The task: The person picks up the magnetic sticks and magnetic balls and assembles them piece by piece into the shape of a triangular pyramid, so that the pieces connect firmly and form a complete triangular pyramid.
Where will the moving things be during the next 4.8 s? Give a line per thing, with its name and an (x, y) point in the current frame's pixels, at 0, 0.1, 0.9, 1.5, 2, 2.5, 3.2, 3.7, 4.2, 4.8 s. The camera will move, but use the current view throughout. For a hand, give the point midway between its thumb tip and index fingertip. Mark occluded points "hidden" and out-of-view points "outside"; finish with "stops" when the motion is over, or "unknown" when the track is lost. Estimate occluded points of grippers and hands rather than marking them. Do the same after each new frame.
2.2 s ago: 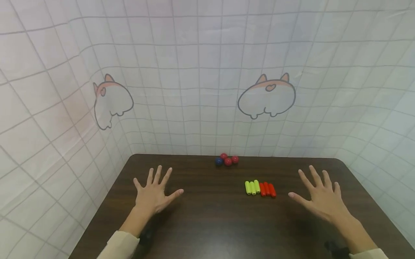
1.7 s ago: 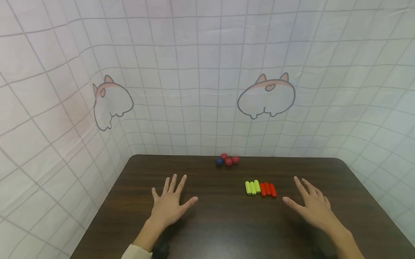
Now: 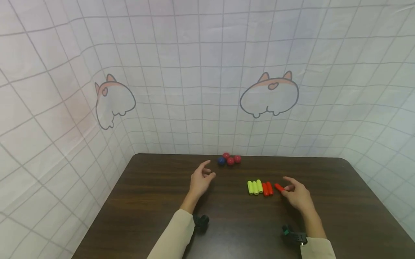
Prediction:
blue magnetic ball: (222, 162) (222, 162) (222, 162) (221, 161) (218, 166) (218, 176) (222, 182) (225, 185) (229, 188) (227, 190)
red magnetic stick: (279, 189) (281, 189) (285, 187) (284, 185) (283, 185) (271, 184) (250, 187) (243, 190) (240, 191) (239, 191)
left hand: (212, 165) (214, 165) (220, 160) (223, 160) (219, 165) (220, 174) (223, 181) (226, 183) (229, 187) (229, 188)
right hand: (280, 183) (280, 184) (281, 185) (279, 183) (278, 182) (267, 181) (248, 186) (241, 188) stops

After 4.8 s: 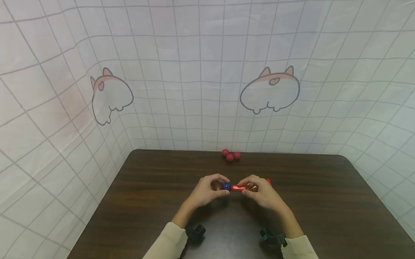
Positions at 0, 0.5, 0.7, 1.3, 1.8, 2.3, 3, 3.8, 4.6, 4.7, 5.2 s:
blue magnetic ball: (226, 187) (225, 188) (223, 189) (209, 187) (207, 186) stops
red magnetic stick: (238, 189) (236, 190) (235, 190) (220, 188) (218, 185) stops
red magnetic ball: (237, 155) (237, 155) (237, 155) (237, 155) (237, 155) (237, 155) (237, 155) (237, 156) (242, 156) (243, 157) (246, 158)
left hand: (228, 185) (228, 187) (226, 187) (213, 185) stops
right hand: (238, 187) (237, 187) (238, 187) (252, 179) (257, 177) (254, 172) (241, 158) (235, 153) (239, 156) (240, 157) (242, 157)

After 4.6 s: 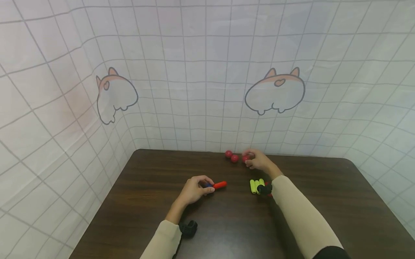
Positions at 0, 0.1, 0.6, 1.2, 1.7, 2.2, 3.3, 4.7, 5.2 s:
blue magnetic ball: (209, 186) (209, 186) (209, 187) (209, 187) (209, 187) (209, 187) (209, 187) (213, 202) (214, 203)
red magnetic ball: (246, 158) (246, 158) (250, 159) (241, 172) (234, 177) (233, 180) (230, 181) (222, 181) (223, 182)
right hand: (242, 158) (243, 158) (246, 159) (237, 170) (232, 175) (230, 178) (229, 178) (224, 181) (252, 166)

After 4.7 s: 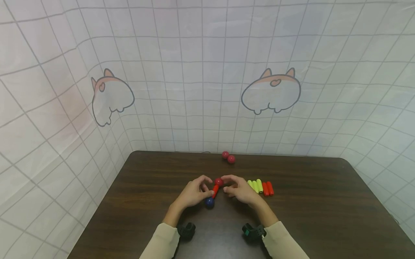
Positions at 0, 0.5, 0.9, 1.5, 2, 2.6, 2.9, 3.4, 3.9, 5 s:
red magnetic stick: (270, 189) (270, 189) (270, 189) (270, 189) (271, 186) (278, 185) (278, 185) (279, 184) (271, 180) (244, 186)
right hand: (222, 181) (249, 167) (267, 173) (267, 182) (266, 184) (273, 183) (274, 183) (276, 181) (267, 178) (241, 184)

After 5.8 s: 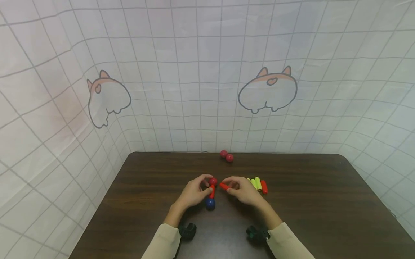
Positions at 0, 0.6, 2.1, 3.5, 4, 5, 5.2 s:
blue magnetic ball: (211, 204) (211, 204) (223, 209) (223, 207) stops
right hand: (224, 184) (220, 185) (223, 186) (245, 168) (239, 161) (227, 155) (226, 156)

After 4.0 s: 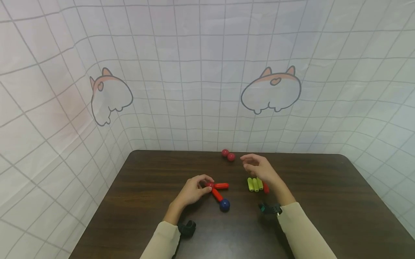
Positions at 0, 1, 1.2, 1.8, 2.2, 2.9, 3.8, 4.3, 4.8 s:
red magnetic ball: (231, 157) (230, 156) (230, 156) (233, 160) (234, 161) (234, 170) (235, 180) (232, 183) (232, 184)
right hand: (241, 161) (228, 155) (227, 155) (230, 160) (231, 160) (230, 169) (231, 179) (229, 181) (229, 182)

